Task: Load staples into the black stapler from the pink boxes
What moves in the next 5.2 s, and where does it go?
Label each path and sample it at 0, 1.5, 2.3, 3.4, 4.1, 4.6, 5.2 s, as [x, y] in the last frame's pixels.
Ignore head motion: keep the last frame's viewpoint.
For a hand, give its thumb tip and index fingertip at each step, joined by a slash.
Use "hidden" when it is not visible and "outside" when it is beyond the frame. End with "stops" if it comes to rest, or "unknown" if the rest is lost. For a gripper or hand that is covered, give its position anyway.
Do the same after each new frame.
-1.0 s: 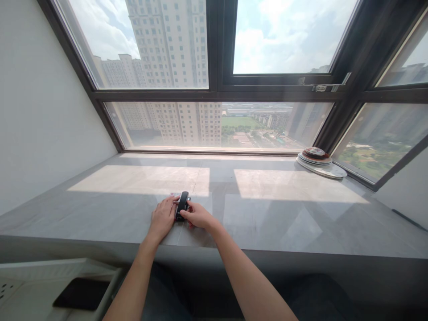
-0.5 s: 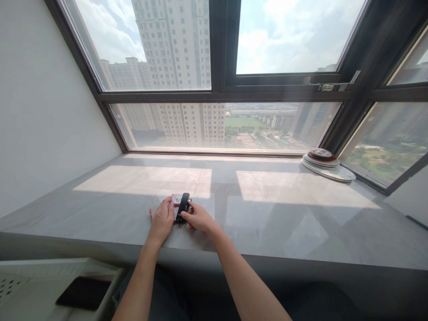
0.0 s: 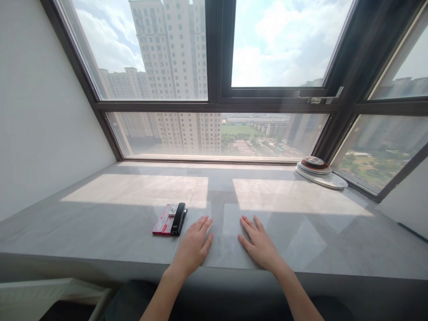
black stapler: [179, 219] [179, 219] [179, 219] [179, 219] [179, 219] [179, 219] [210, 219]

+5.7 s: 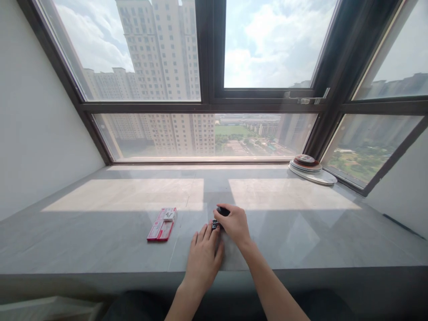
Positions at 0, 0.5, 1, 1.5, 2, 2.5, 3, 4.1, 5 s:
black stapler: [219, 218] [232, 220] [232, 220] [232, 220] [232, 220] [232, 220] [232, 220] [232, 226] [235, 226]
pink staple box: [164, 232] [184, 238] [209, 245] [220, 245] [232, 243] [221, 244] [229, 245] stops
left hand: [220, 243]/[221, 228] [189, 235]/[183, 224] [205, 248]/[211, 243] [219, 251]/[219, 232] [222, 249]/[221, 230] [221, 250]/[221, 229] [220, 239]/[223, 240] [216, 238]/[214, 232] [218, 237]/[216, 233]
right hand: [218, 210]/[219, 206] [269, 219]/[260, 217] [238, 238]/[237, 242] [230, 239]/[233, 249] [239, 234]/[240, 235] [227, 239]/[226, 241] [239, 246]/[237, 239] [220, 230]/[216, 229] [249, 220]/[247, 219]

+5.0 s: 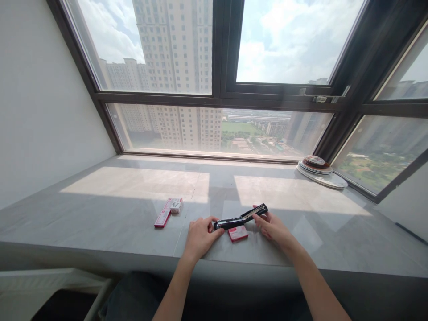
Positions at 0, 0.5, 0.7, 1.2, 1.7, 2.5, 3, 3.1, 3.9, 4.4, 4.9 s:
black stapler: [239, 220] [226, 220] [231, 217] [247, 219] [235, 222] stops
pink staple box: [238, 234] [238, 234] [238, 234] [224, 231] [227, 230] [228, 235] [228, 235] [228, 235] [228, 235] [228, 235] hidden
pink staple box: [162, 219] [162, 219] [162, 219] [162, 219] [162, 219] [198, 236] [228, 228] [229, 228] [228, 228] [228, 228] hidden
pink staple box: [169, 205] [169, 205] [169, 205] [169, 205] [169, 205] [169, 205] [169, 205] [169, 205] [173, 216] [194, 229] [229, 226]
left hand: [223, 229]/[220, 225] [221, 228]/[218, 225] [216, 230]/[220, 221] [220, 239]/[227, 226] [227, 242]/[229, 216] [200, 249]/[203, 224] [235, 244]/[234, 216] [229, 234]/[227, 208] [174, 226]/[169, 220] [203, 236]/[192, 222] [235, 241]/[235, 216]
right hand: [255, 215]/[252, 214] [228, 224]/[229, 221] [234, 216]/[233, 217] [249, 216]/[245, 217] [237, 222]/[233, 219] [236, 229]/[239, 218] [237, 229]/[236, 221] [238, 229]/[236, 220] [238, 229]/[238, 219] [238, 228]/[239, 218] [241, 227]/[237, 221]

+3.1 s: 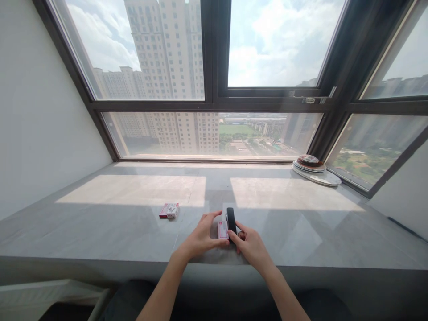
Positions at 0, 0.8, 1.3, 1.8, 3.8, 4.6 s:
black stapler: [231, 223] [230, 224] [230, 223] [232, 222] [266, 217] [310, 214]
pink staple box: [221, 237] [221, 237] [221, 237] hidden [261, 232] [304, 228]
pink staple box: [223, 231] [222, 230] [222, 230] hidden [261, 227] [304, 225]
pink staple box: [165, 210] [168, 221] [189, 233] [224, 228] [261, 222] [304, 220]
left hand: [222, 236]/[221, 211] [169, 232]/[164, 226] [197, 240]/[187, 226] [228, 243]/[228, 218] [259, 211]/[256, 209] [273, 216]/[263, 210]
right hand: [231, 231]/[231, 222] [231, 230]/[232, 221] [231, 230]/[233, 220] [234, 229]/[231, 223] [266, 236]/[266, 232] [310, 228]/[308, 214]

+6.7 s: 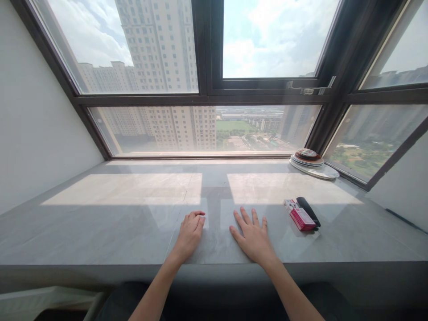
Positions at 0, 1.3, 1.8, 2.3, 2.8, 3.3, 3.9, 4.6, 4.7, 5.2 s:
black stapler: [308, 212] [308, 212] [308, 212] [308, 212] [308, 212] [308, 212] [308, 211] [222, 212] [230, 214] [236, 221]
pink staple box: [304, 217] [304, 217] [304, 217] [304, 217] [304, 217] [304, 217] [304, 217] [209, 217] [208, 217] [183, 208]
small white patterned box: [290, 205] [290, 205] [290, 205] [290, 205] [290, 205] [290, 205] [290, 205] [205, 200] stops
left hand: [202, 217]/[204, 228] [204, 217]/[208, 227] [204, 218]/[203, 229] [203, 218]/[202, 229] [206, 219]/[200, 232] [208, 221]/[207, 212] [208, 224]/[209, 210] [207, 215]/[202, 206] [214, 218]/[201, 206] [187, 210]/[182, 206]

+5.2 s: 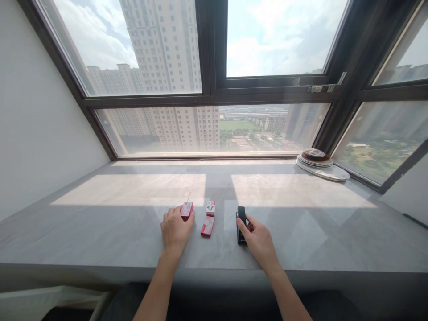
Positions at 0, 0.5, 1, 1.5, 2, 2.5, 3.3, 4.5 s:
black stapler: [241, 225] [242, 226] [253, 228] [228, 222] [241, 222] [244, 222] [244, 225] [243, 227]
pink staple box: [207, 226] [207, 226] [210, 226] [225, 243] [228, 241] [227, 244] [222, 260] [222, 260]
left hand: [191, 213]/[185, 208] [181, 231]/[172, 227] [215, 228]/[208, 221] [228, 251]/[230, 229] [222, 249]/[224, 236] [226, 251]/[223, 238] [221, 249]/[221, 237] [225, 245]/[226, 233]
right hand: [241, 219]/[241, 226] [240, 220]/[240, 225] [253, 224]/[255, 224] [227, 223]/[226, 212] [267, 206]/[258, 209] [234, 235]/[238, 244] [221, 224]/[221, 224] [265, 231]/[268, 227]

